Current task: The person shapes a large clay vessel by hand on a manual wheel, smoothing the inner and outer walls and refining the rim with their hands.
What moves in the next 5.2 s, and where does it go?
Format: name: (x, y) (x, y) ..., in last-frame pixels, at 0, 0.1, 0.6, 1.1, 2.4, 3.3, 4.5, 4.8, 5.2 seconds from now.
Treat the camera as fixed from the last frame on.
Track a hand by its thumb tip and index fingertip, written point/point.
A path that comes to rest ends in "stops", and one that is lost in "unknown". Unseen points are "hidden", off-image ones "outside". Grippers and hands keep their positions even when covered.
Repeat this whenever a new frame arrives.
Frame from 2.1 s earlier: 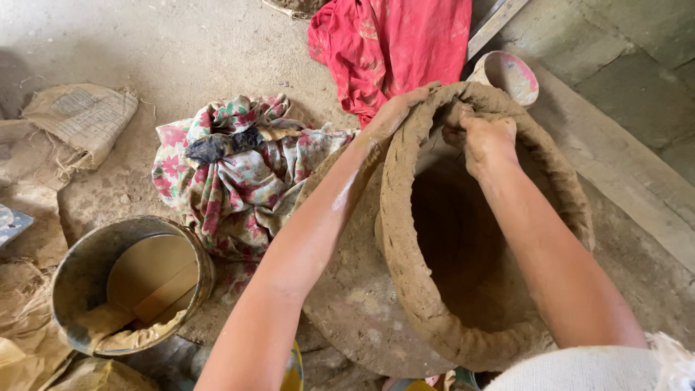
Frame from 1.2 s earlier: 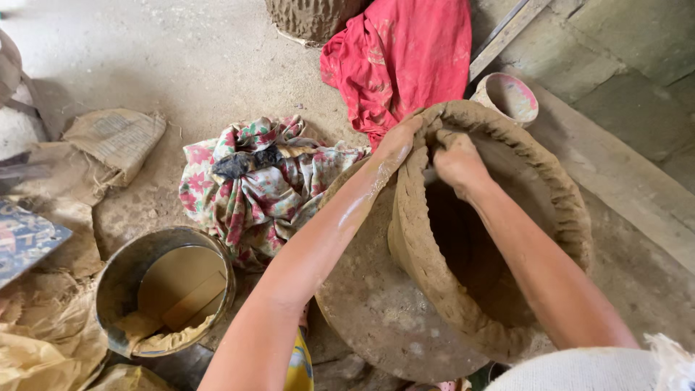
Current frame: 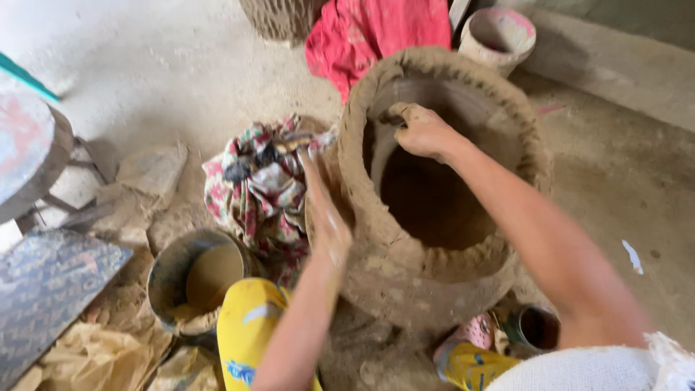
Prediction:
large wet clay vessel: (443, 168) (443, 174) (472, 168) (479, 162) (511, 186) (483, 179) (508, 199) (506, 187) (503, 187)
round manual pottery wheel: (413, 230) (412, 230) (427, 228) (421, 218) (435, 233) (413, 220) (440, 226) stops
left hand: (310, 158)/(341, 147) (341, 196)/(344, 178) (325, 170)/(343, 157) (344, 166)/(354, 144) (379, 183)/(369, 161) (356, 135)/(361, 115) (369, 154)/(383, 140) (379, 154)/(388, 134) (373, 178)/(389, 162)
right hand: (406, 134)/(389, 117) (384, 129)/(372, 111) (401, 164)/(391, 152) (386, 187)/(410, 215) (407, 116)/(411, 137) (386, 172)/(405, 190) (442, 109)/(435, 142) (397, 190)/(427, 213) (401, 122)/(429, 160)

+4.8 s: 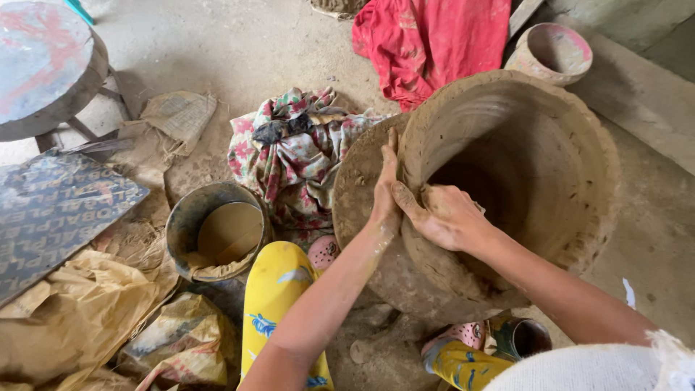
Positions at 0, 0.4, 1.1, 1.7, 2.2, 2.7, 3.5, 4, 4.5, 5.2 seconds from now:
large wet clay vessel: (507, 187) (503, 187) (485, 160) (487, 156) (497, 164) (499, 163) (457, 168) (439, 176) (439, 162) (432, 156)
round manual pottery wheel: (439, 215) (439, 220) (424, 201) (428, 206) (436, 216) (450, 220) (404, 227) (384, 229) (379, 210) (373, 199)
left hand: (385, 149)/(393, 130) (378, 172)/(392, 158) (348, 131)/(362, 113) (342, 138)/(373, 124) (362, 142)/(373, 121) (379, 146)/(381, 127) (350, 105)/(342, 90) (370, 108)/(364, 92) (419, 133)/(393, 95) (410, 155)/(383, 117)
right hand: (402, 185)/(428, 210) (408, 119)/(431, 158) (383, 169)/(417, 201) (397, 129)/(393, 142) (402, 115)/(405, 125) (475, 224)/(480, 219) (448, 232)/(457, 229) (445, 244)/(453, 243) (412, 231)/(434, 211) (399, 236)/(440, 211)

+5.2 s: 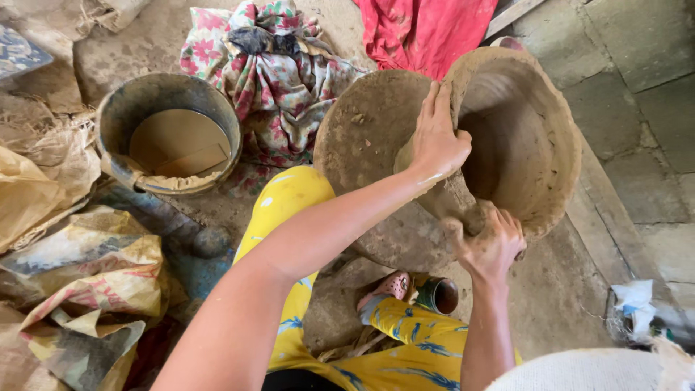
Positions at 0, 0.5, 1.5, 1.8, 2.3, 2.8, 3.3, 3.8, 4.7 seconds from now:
large wet clay vessel: (494, 143) (497, 137) (498, 136) (502, 147) (503, 131) (513, 133) (514, 126) (519, 136) (513, 123)
round manual pottery wheel: (408, 169) (408, 160) (409, 163) (413, 169) (417, 168) (421, 172) (425, 174) (426, 175) (418, 168)
left hand: (461, 134)/(444, 83) (476, 59)/(427, 27) (469, 130)/(444, 88) (472, 108)/(425, 79) (418, 54)/(389, 39) (421, 48)/(398, 40) (415, 49)/(392, 45) (421, 49)/(399, 46) (457, 85)/(426, 39)
right hand: (447, 217)/(477, 198) (483, 231)/(522, 210) (487, 193)/(496, 196) (505, 223)/(523, 198) (523, 204)/(510, 209) (518, 194)/(510, 193) (501, 204)/(500, 201) (533, 229)/(564, 196) (490, 182)/(495, 169)

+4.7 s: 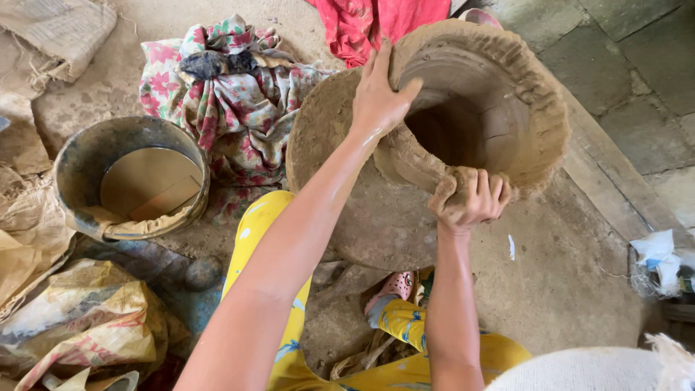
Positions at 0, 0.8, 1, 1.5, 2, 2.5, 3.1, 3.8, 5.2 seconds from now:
large wet clay vessel: (474, 113) (481, 120) (482, 132) (475, 121) (474, 118) (476, 121) (461, 110) (464, 113) (456, 122)
round manual pottery wheel: (384, 169) (395, 175) (398, 184) (392, 176) (389, 172) (393, 175) (384, 169) (390, 171) (381, 176)
left hand: (413, 80)/(377, 38) (422, 111)/(389, 93) (410, 104)/(379, 95) (421, 98)/(399, 75) (425, 115)/(394, 93) (390, 71)/(364, 67) (424, 101)/(403, 50) (441, 105)/(401, 80) (313, 26)/(304, 10)
right hand: (456, 176)/(463, 161) (476, 188)/(471, 191) (480, 203)/(497, 194) (468, 193)/(470, 193) (461, 186)/(461, 188) (480, 209)/(490, 190) (458, 192)/(469, 178) (495, 196)/(488, 193) (507, 197)/(496, 202)

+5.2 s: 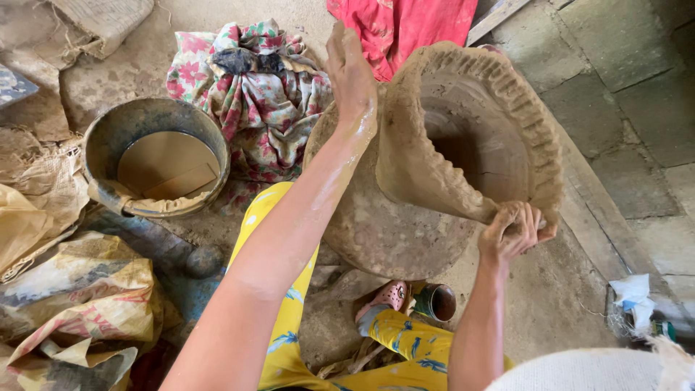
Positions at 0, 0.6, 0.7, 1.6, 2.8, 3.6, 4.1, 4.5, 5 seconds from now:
large wet clay vessel: (469, 137) (458, 140) (458, 142) (466, 130) (468, 136) (476, 143) (488, 143) (491, 139) (492, 128)
round manual pottery wheel: (393, 182) (383, 178) (382, 177) (382, 172) (391, 161) (398, 166) (409, 160) (413, 157) (412, 169)
left hand: (350, 35)/(340, 19) (375, 50)/(365, 37) (378, 49)/(367, 37) (418, 95)/(402, 67) (432, 94)/(413, 67) (411, 80)/(397, 71) (451, 101)/(423, 74) (466, 113)/(426, 87) (413, 57)/(391, 45)
right hand: (514, 212)/(501, 216) (489, 199)/(474, 202) (468, 205)/(479, 202) (405, 239)/(445, 172) (427, 210)/(454, 189) (433, 217)/(459, 191) (446, 207)/(463, 200) (448, 210)/(488, 191) (445, 216)/(500, 187)

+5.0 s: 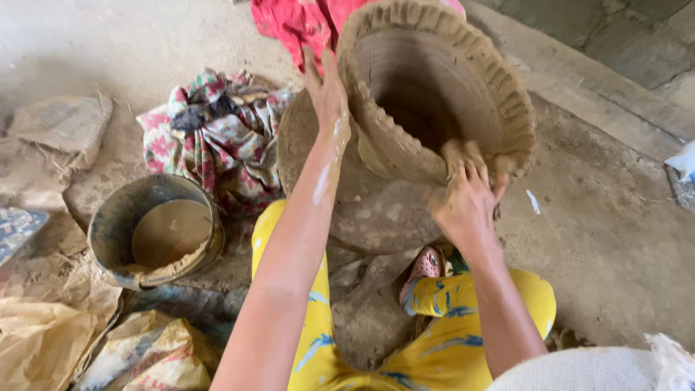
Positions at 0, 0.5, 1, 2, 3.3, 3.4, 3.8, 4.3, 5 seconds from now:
large wet clay vessel: (434, 93) (410, 96) (392, 103) (430, 72) (428, 74) (424, 68) (443, 68) (444, 77) (444, 86)
round manual pottery wheel: (371, 163) (358, 170) (346, 175) (385, 143) (381, 152) (377, 149) (387, 143) (389, 153) (389, 159)
left hand: (326, 57)/(308, 51) (339, 84)/(301, 71) (322, 93)/(280, 78) (343, 84)/(320, 53) (412, 164)/(415, 166) (403, 157)/(406, 155) (336, 30)/(322, 7) (343, 59)/(328, 33) (399, 163)/(411, 157)
right hand: (422, 197)/(467, 149) (414, 195)/(442, 139) (491, 113)/(496, 112) (529, 116)/(513, 118) (449, 172)/(445, 140) (442, 183)/(449, 135) (516, 106)/(530, 95) (500, 137)/(518, 144) (425, 201)/(441, 144)

